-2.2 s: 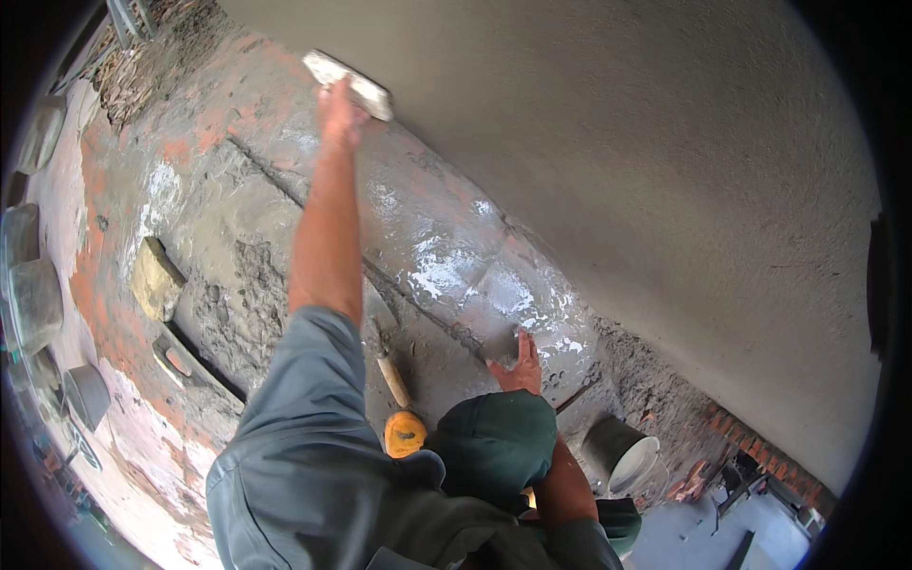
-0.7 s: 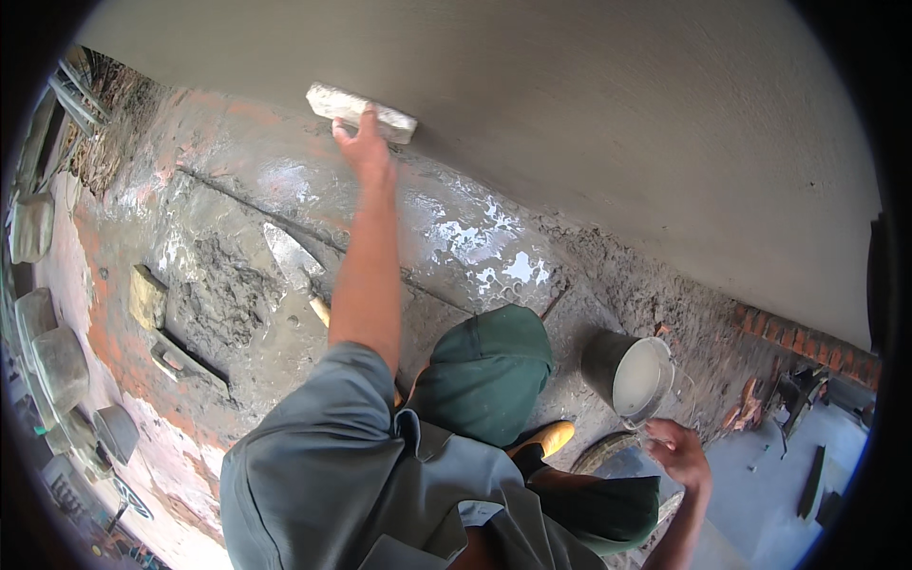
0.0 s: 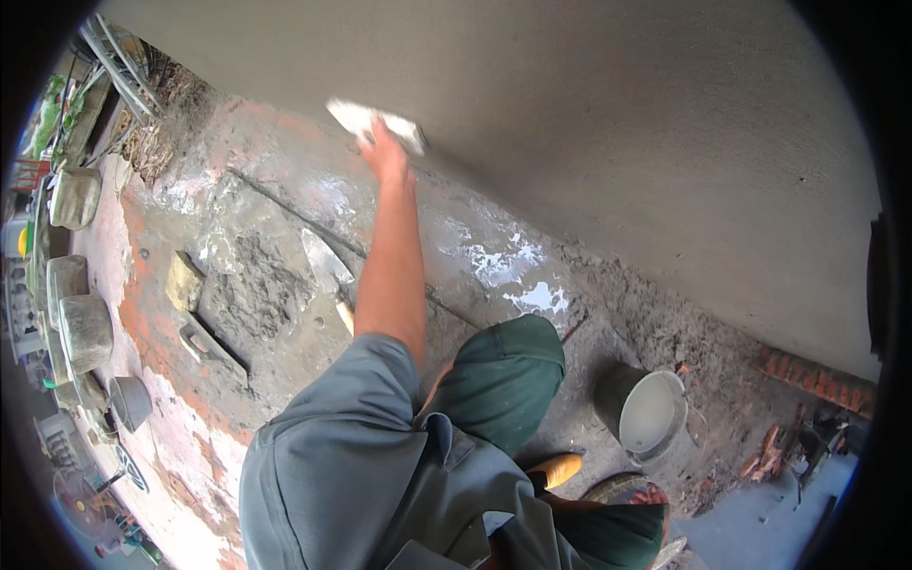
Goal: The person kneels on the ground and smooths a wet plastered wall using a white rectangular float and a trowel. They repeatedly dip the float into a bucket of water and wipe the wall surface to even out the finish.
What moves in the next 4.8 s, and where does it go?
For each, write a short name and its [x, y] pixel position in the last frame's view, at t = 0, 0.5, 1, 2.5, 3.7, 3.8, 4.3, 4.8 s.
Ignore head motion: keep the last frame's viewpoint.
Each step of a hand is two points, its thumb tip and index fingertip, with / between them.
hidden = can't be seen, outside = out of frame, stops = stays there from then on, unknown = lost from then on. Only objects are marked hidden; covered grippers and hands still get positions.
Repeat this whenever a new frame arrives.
white rectangular float: [376, 125] [271, 31] [400, 154] outside [698, 102] [714, 77] hidden hidden
left hand: [386, 115]/[377, 122] [286, 33]/[262, 47] [405, 148]/[399, 156] outside [707, 168]/[676, 74] [722, 156]/[703, 56] unknown
right hand: [654, 488]/[649, 486] [657, 490]/[652, 485] [647, 514]/[644, 507] [667, 468]/[667, 455] [682, 465]/[676, 451] [682, 465]/[676, 450] [681, 455]/[677, 440] [684, 448]/[679, 435]

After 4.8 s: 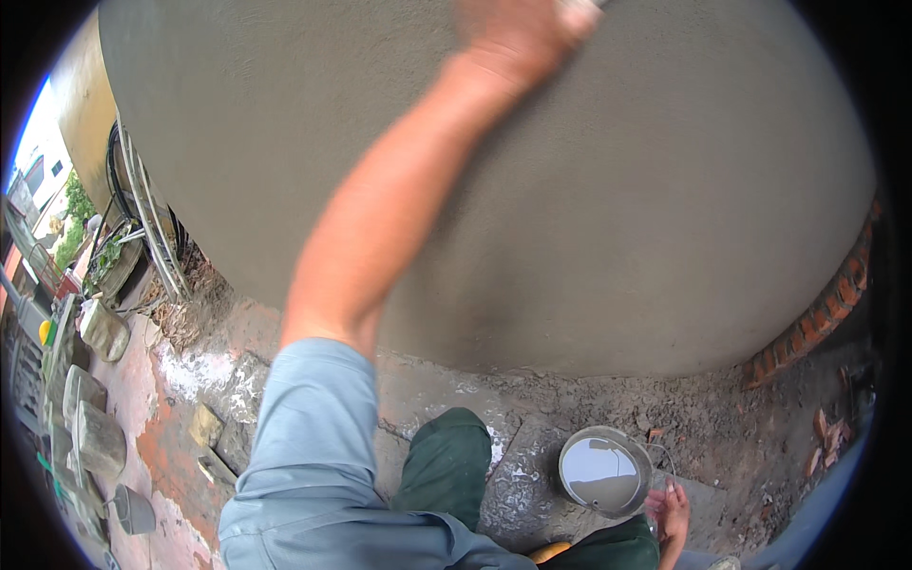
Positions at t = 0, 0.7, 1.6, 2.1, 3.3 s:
white rectangular float: [579, 11] hidden [234, 10] hidden [388, 104]
left hand: [559, 2]/outside outside outside outside [399, 93]/[335, 57]

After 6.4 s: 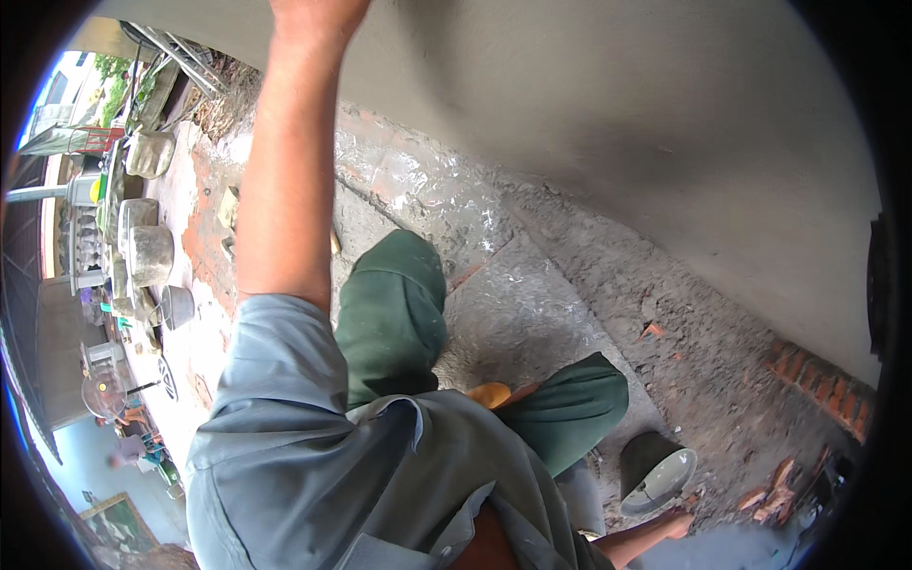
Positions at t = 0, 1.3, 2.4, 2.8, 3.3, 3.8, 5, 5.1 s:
white rectangular float: hidden [375, 41] [454, 150] [469, 174] [447, 123] [400, 77] [492, 239] [492, 239]
pointed trowel with wooden handle: [335, 239] [335, 239] [335, 239] [335, 239] [335, 239] [335, 239] [335, 239] [317, 202]
grey water bucket with wire handle: [657, 475] [650, 439] stops
right hand: [694, 509]/[684, 508] [715, 324]/[739, 305] [602, 253]/[603, 225] [622, 267]/[626, 235] [613, 265]/[616, 235] [612, 265]/[614, 233] [647, 311]/[654, 283] [651, 317]/[660, 293]

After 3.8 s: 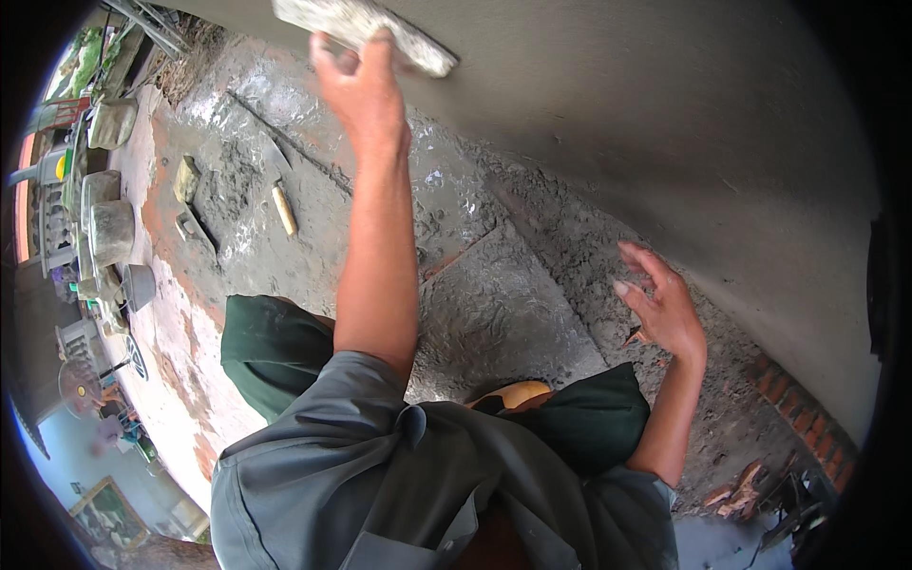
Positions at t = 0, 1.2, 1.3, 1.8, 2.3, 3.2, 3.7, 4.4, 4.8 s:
white rectangular float: [365, 28] [469, 225] stops
pointed trowel with wooden handle: [279, 182] [279, 182] [279, 177] [277, 168] [309, 95] [358, 87] [370, 98] [396, 106] [392, 115]
left hand: [388, 34]/[327, 35] [292, 214]/[273, 224] [300, 218]/[283, 228] [298, 195]/[291, 205] [323, 113]/[330, 122] [386, 102]/[389, 113] [397, 118]/[397, 129] [427, 126]/[428, 136] [427, 142]/[425, 151]
right hand: [618, 288]/[623, 247] [645, 336]/[656, 304] [648, 341]/[660, 314] [651, 326]/[662, 310] [655, 340]/[665, 327] [663, 366]/[673, 352] [667, 373]/[678, 360] [670, 391]/[677, 380] [670, 388]/[678, 375]

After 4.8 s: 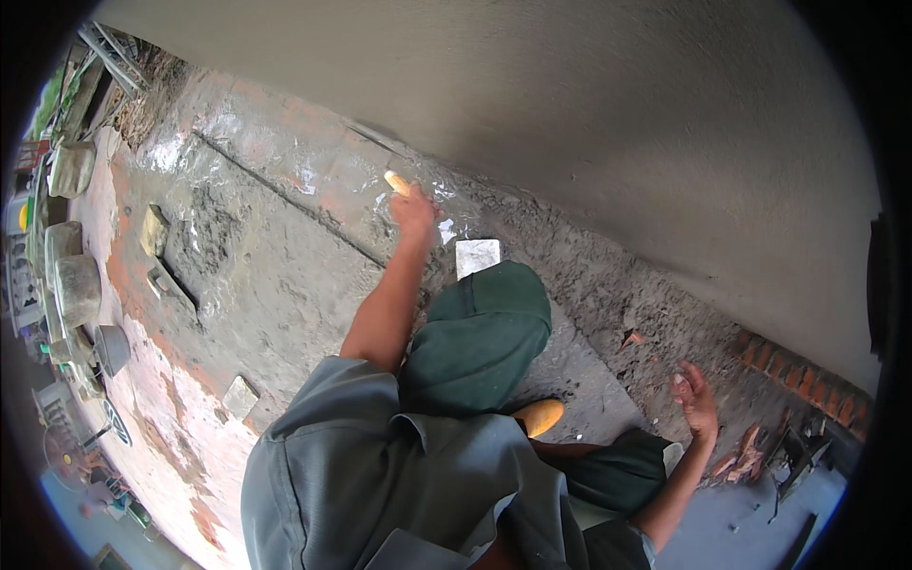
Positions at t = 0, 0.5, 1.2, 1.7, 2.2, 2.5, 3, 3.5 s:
pointed trowel with wooden handle: [382, 154] [325, 172] [413, 258] [388, 210] [422, 264] [353, 250] [285, 265] [285, 265]
left hand: [419, 180]/[416, 189] [332, 213]/[331, 219] [405, 298]/[392, 288] [388, 254]/[374, 240] [404, 304]/[394, 291] [358, 303]/[344, 291] [439, 282]/[437, 278] [458, 301]/[457, 286]
right hand: [676, 377]/[679, 365] [676, 371]/[678, 358] [676, 365]/[679, 350] [676, 369]/[681, 352] [672, 359]/[675, 343] [671, 359]/[676, 345] [536, 312]/[547, 307] [495, 310]/[498, 305]

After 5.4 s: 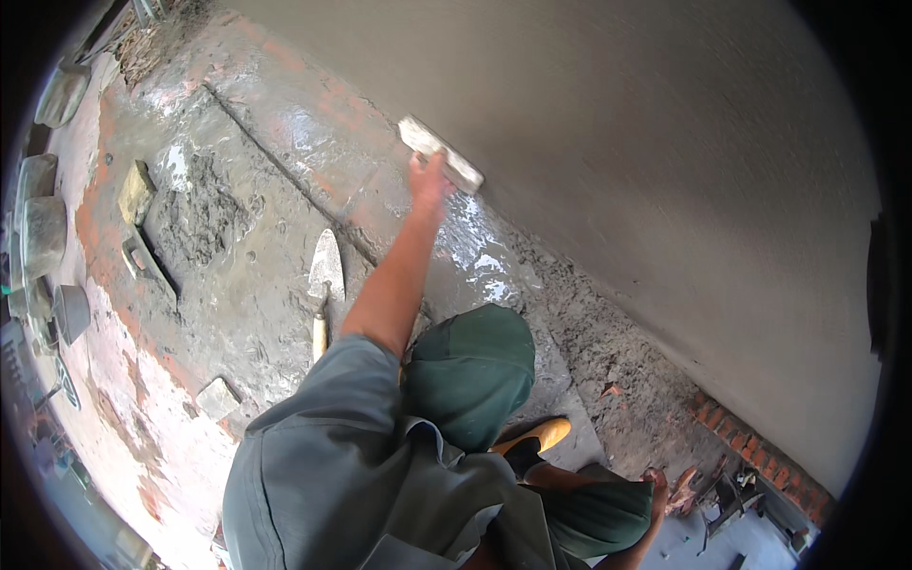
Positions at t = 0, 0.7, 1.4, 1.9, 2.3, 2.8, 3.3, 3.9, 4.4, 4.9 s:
white rectangular float: [440, 154] [412, 38] [466, 124] [398, 63] [399, 44] [413, 117] outside [539, 20] [529, 183] [379, 29]
left hand: [441, 148]/[423, 152] [416, 17]/[392, 29] [464, 109]/[461, 113] [399, 63]/[383, 65] [396, 24]/[390, 30] [405, 99]/[408, 113] outside [612, 59]/outside [537, 172]/[495, 169] [382, 15]/[376, 27]
right hand: [645, 474]/[643, 473] [654, 436]/[651, 438] [655, 436]/[649, 433] [659, 426]/[654, 423] [658, 433]/[653, 431] [658, 436]/[652, 436] [663, 423]/[657, 421] [663, 420]/[658, 414] [662, 423]/[657, 417] [661, 434]/[657, 428]

